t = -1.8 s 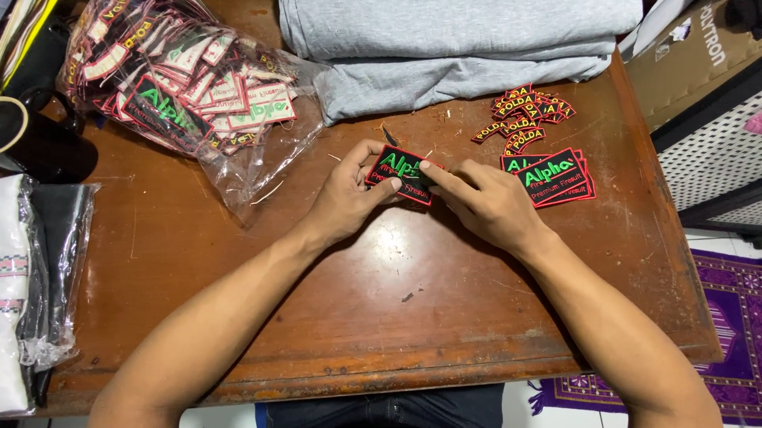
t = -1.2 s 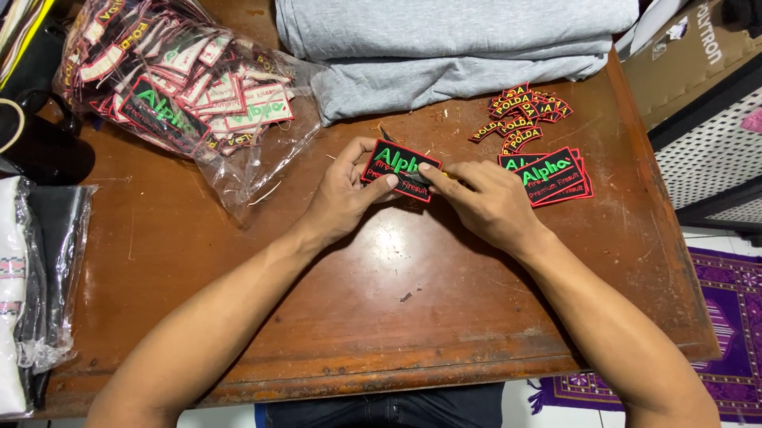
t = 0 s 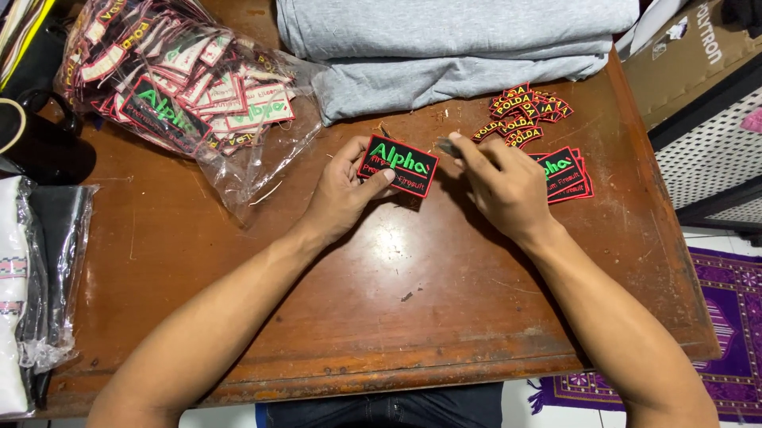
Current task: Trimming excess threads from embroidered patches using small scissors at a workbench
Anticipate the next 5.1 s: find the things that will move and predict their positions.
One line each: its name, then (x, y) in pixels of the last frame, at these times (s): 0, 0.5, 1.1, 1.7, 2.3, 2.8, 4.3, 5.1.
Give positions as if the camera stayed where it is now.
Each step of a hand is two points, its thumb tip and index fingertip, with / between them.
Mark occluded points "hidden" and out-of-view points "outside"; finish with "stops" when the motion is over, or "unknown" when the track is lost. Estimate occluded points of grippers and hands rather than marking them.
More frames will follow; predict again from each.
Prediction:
black Alpha patch with red border: (398, 166) (396, 166) (397, 164) (408, 183) (401, 171) (405, 178) (416, 171) (412, 213)
yellow-handled thread snips: (455, 152) (440, 176) (458, 183) (445, 221) (472, 191) (442, 222) (482, 176) (458, 200)
left hand: (392, 171)/(388, 148) (388, 169)/(383, 145) (387, 170)/(391, 146) (403, 188)/(413, 166) (403, 187)/(405, 146) (413, 197)/(415, 158) (418, 201)/(414, 161) (410, 190)/(409, 168)
right hand: (462, 160)/(453, 141) (441, 183)/(431, 158) (440, 193)/(458, 173) (437, 193)/(427, 186) (458, 167)/(458, 158) (439, 194)/(431, 186) (452, 173)/(449, 172) (429, 197)/(430, 191)

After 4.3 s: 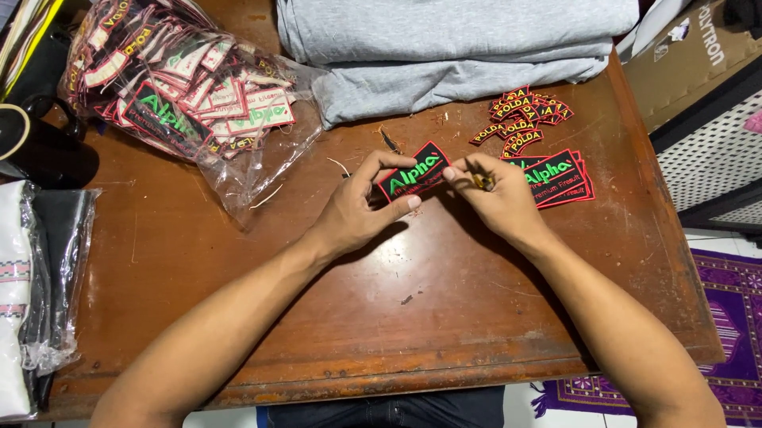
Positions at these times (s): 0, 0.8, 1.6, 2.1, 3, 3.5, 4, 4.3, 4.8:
black Alpha patch with red border: (414, 175) (411, 216) (416, 220) (417, 222) (410, 213) (409, 223) (414, 228) (412, 208) (410, 199)
yellow-handled thread snips: (481, 180) (456, 203) (461, 194) (437, 227) (476, 188) (441, 231) (449, 218) (464, 209) (440, 226)
left hand: (417, 205)/(413, 165) (408, 194)/(408, 172) (409, 198)/(414, 200) (411, 200)/(415, 206) (406, 190)/(410, 190) (409, 197)/(417, 197) (410, 204)/(417, 204) (404, 192)/(405, 185) (401, 177)/(401, 159)
right hand: (450, 177)/(448, 175) (428, 201)/(428, 195) (438, 202)/(436, 206) (433, 213)/(424, 193) (456, 174)/(451, 176) (433, 206)/(427, 197) (443, 195)/(442, 190) (442, 190)/(443, 185) (416, 209)/(417, 203)

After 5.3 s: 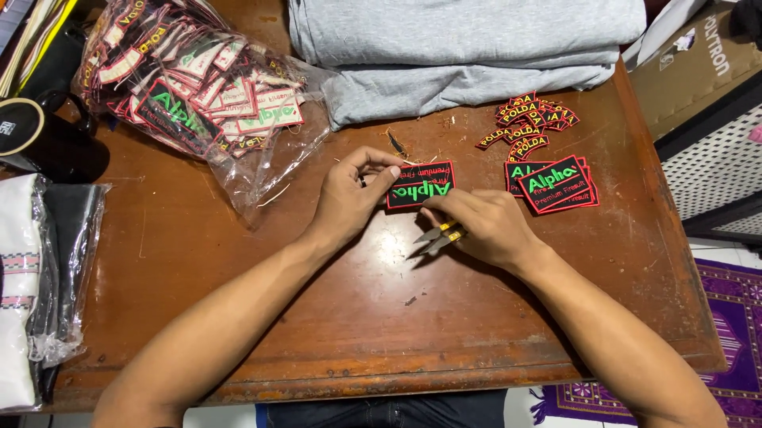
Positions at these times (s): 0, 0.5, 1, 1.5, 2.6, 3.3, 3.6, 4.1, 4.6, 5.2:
black Alpha patch with red border: (419, 185) (424, 162) (436, 178) (445, 188) (420, 181) (424, 170) (426, 173) (436, 219) (406, 195) (399, 185)
yellow-handled thread snips: (442, 235) (465, 204) (443, 230) (439, 227) (463, 208) (478, 198) (485, 196) (483, 197) (462, 176) (461, 177)
left hand: (397, 168)/(399, 158) (409, 183)/(412, 167) (417, 202)/(426, 180) (421, 209)/(432, 186) (416, 193)/(416, 171) (402, 194)/(408, 155) (391, 187)/(408, 158) (423, 221)/(441, 183) (403, 175)/(403, 173) (398, 167)/(403, 158)
right hand: (429, 213)/(425, 204) (445, 186)/(442, 176) (437, 202)/(430, 194) (437, 210)/(436, 196) (430, 205)/(431, 211) (444, 185)/(444, 193) (448, 186)/(447, 196) (451, 186)/(454, 194) (441, 202)/(452, 157) (458, 192)/(441, 175)

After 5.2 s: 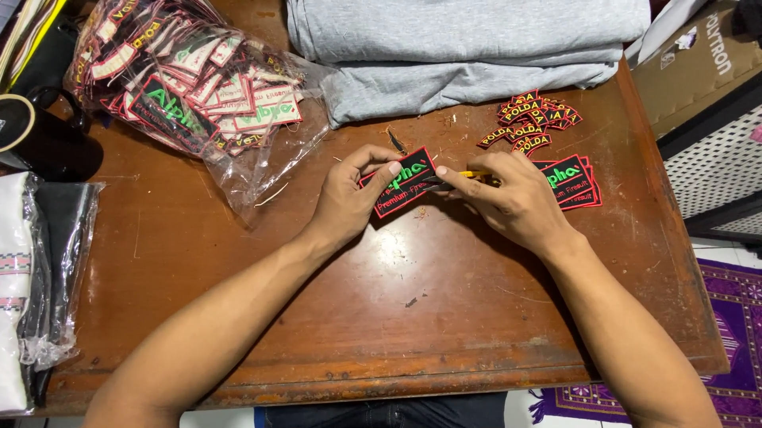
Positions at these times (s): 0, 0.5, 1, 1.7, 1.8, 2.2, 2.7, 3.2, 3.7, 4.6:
yellow-handled thread snips: (462, 177) (458, 182) (455, 184) (453, 185) (453, 185) (450, 188) (452, 184) (451, 185) (450, 186) (443, 190)
left hand: (398, 166)/(403, 157) (403, 170)/(408, 161) (400, 169)/(405, 159) (401, 172)/(406, 162) (402, 171)/(407, 162) (402, 172)/(408, 164) (402, 172)/(407, 163) (404, 174)/(410, 164) (408, 171)/(411, 162) (407, 170)/(415, 166)
right hand: (458, 192)/(442, 175) (451, 194)/(434, 180) (451, 196)/(437, 178) (454, 188)/(436, 183) (451, 190)/(436, 184) (447, 193)/(436, 189) (456, 189)/(438, 183) (453, 191)/(434, 185) (448, 192)/(437, 183) (440, 200)/(428, 186)

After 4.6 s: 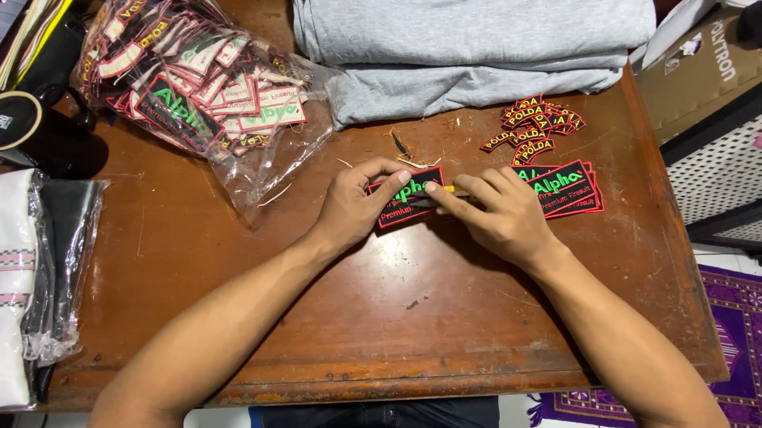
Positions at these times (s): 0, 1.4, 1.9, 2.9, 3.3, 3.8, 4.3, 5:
black Alpha patch with red border: (408, 197) (403, 190) (410, 199) (409, 197) (417, 193) (418, 186) stops
yellow-handled thread snips: (445, 194) (413, 249) (436, 252) (478, 204) (478, 201) (480, 198) stops
left hand: (410, 173)/(418, 170) (401, 170)/(408, 165) (410, 179)/(417, 174) (410, 174)/(416, 167) (415, 192)/(414, 152) (409, 192)/(413, 151) (407, 191)/(411, 151) (407, 186)/(411, 150)
right hand: (443, 204)/(431, 190) (419, 262)/(404, 256) (437, 226)/(421, 217) (445, 192)/(444, 176) (447, 188)/(440, 191) stops

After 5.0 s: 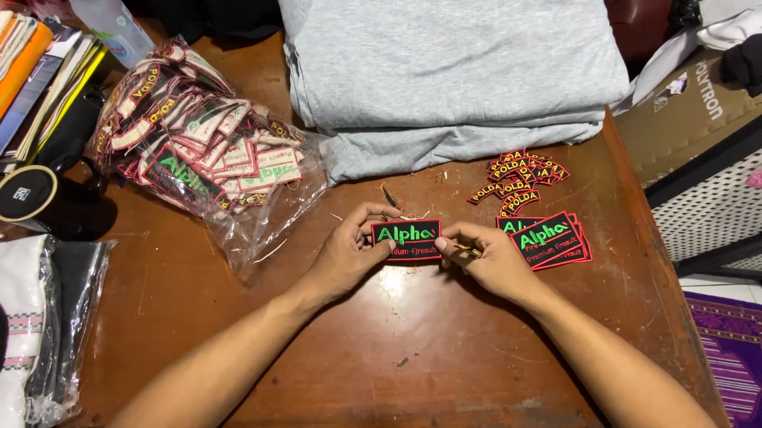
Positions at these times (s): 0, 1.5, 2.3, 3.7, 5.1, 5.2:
black Alpha patch with red border: (406, 240) (388, 257) stops
yellow-handled thread snips: (467, 250) (443, 238) stops
left hand: (394, 245)/(398, 209) (398, 241)/(402, 234) stops
right hand: (437, 244)/(429, 244) (455, 246)/(445, 219) (447, 257)/(433, 239) (444, 257)/(428, 238) (445, 252)/(430, 235) (444, 250)/(429, 235)

